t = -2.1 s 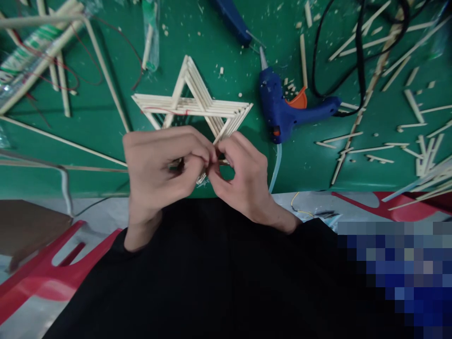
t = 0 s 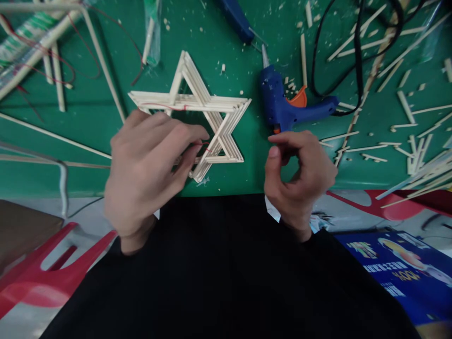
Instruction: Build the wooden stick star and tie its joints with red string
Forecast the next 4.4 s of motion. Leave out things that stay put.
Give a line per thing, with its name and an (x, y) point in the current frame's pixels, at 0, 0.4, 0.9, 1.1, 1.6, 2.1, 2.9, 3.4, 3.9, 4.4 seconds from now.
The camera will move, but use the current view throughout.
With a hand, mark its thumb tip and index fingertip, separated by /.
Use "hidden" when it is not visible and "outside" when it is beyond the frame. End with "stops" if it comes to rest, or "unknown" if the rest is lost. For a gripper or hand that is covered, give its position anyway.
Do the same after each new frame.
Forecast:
blue hot glue gun: (282, 105) (282, 107) (280, 110) (289, 107) (281, 164) (275, 174) (270, 176) (271, 175) (275, 176) (270, 174)
short red string: (208, 148) (207, 148) (197, 150) (197, 149) stops
left hand: (194, 147)/(208, 146) (190, 147)/(208, 147) (184, 141)/(194, 137) (182, 138)/(191, 136) (184, 139)/(189, 135) (182, 141)/(205, 135) (180, 144)/(207, 127) (187, 145)/(208, 138) (203, 205)/(200, 172) (184, 140)/(206, 140)
right hand: (276, 148)/(264, 145) (297, 147)/(291, 98) (291, 121)/(289, 97) (293, 114)/(301, 107) (263, 174)/(267, 168) (252, 178)/(280, 179) (248, 184)/(281, 182) (251, 185)/(283, 183) (254, 184)/(286, 183) (252, 181)/(284, 182)

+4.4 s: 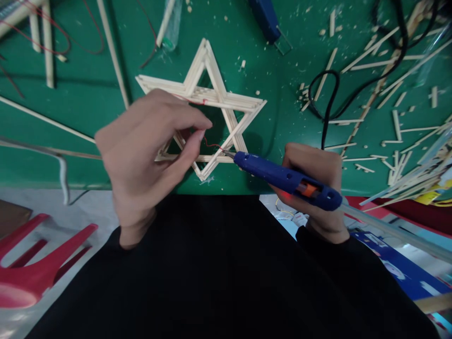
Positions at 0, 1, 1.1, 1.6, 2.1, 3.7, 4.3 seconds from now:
blue hot glue gun: (287, 179) (288, 181) (290, 179) (288, 181) (292, 180) (329, 147) (309, 125)
short red string: (213, 145) (213, 147) (213, 147) (213, 146) (213, 147) hidden (246, 127)
left hand: (201, 137)/(227, 139) (201, 137)/(234, 137) (203, 138)/(231, 145) (206, 135)/(217, 139) (205, 136)/(227, 136) unknown
right hand: (265, 184)/(295, 187) (264, 187)/(294, 189) (265, 184)/(294, 187) (264, 186)/(292, 188) (266, 185)/(295, 188) (296, 150)/(313, 158) (310, 133)/(309, 133)

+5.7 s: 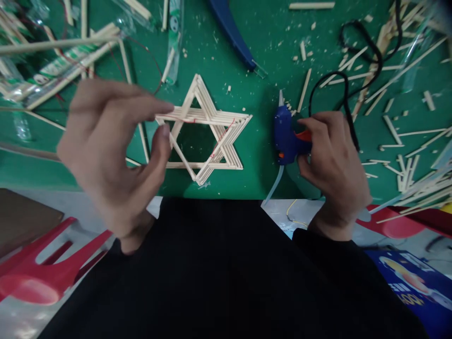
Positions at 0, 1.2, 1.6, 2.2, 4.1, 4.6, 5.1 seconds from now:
right hand: (307, 150)/(290, 125) (295, 132)/(271, 113) (278, 122)/(249, 111) (231, 88)/(194, 102) unknown

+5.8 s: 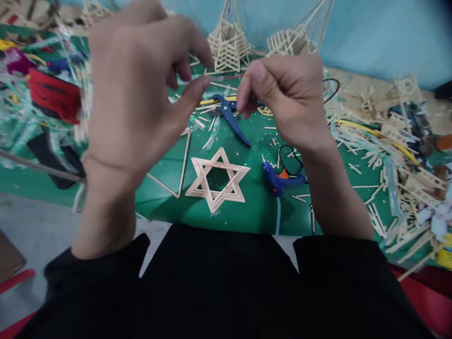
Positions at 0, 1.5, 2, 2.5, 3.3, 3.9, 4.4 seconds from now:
blue pipe cutter: (230, 113) (230, 113) (230, 113) (230, 113) (229, 115) (240, 69) (236, 90)
long red string: (227, 73) (290, 7) (302, 69) (278, 166) (206, 147) (182, 120) (185, 109)
left hand: (206, 89)/(209, 65) (166, 104)/(151, 88) (150, 84)/(144, 64) (276, 144)/(277, 137) (210, 154)/(202, 127) (203, 131)/(178, 88) (212, 142)/(184, 59)

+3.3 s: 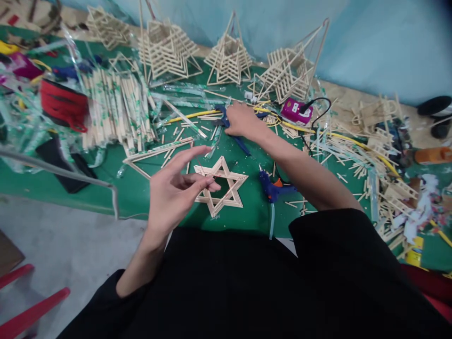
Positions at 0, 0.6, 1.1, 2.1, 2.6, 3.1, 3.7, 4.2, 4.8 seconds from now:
blue pipe cutter: (230, 124) (242, 88) (238, 109) (251, 138) (264, 134) (270, 133) (272, 132) (276, 132) (268, 141)
long red string: (212, 168) (196, 154) (200, 148) (229, 147) (234, 145) (237, 142) (236, 142) (235, 143) (239, 140)
left hand: (215, 174)/(209, 150) (213, 163)/(193, 126) (220, 172)/(200, 110) (227, 164)/(221, 144) (223, 166)/(221, 154) (224, 165)/(218, 155) (216, 170)/(215, 161) (212, 168)/(210, 170) (232, 160)/(228, 149)
right hand: (224, 134)/(228, 113) (226, 97)/(241, 96) (237, 129)/(244, 124) (250, 163)/(246, 159) (254, 162)/(254, 157) (257, 163)/(257, 156) (260, 163)/(257, 154) (264, 162)/(259, 154) (259, 171)/(260, 164)

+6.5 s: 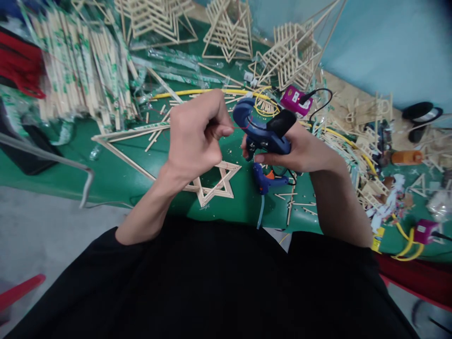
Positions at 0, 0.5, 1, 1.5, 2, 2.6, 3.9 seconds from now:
blue pipe cutter: hidden (267, 100) (233, 103) (232, 120) stops
long red string: (240, 126) (215, 117) (221, 129) (228, 143) (222, 172) (215, 191) (216, 180)
left hand: (234, 114)/(219, 138) (206, 108)/(205, 122) outside (257, 146)/(223, 143) (211, 173)/(208, 177) (212, 196)/(214, 198) (194, 190)/(194, 180)

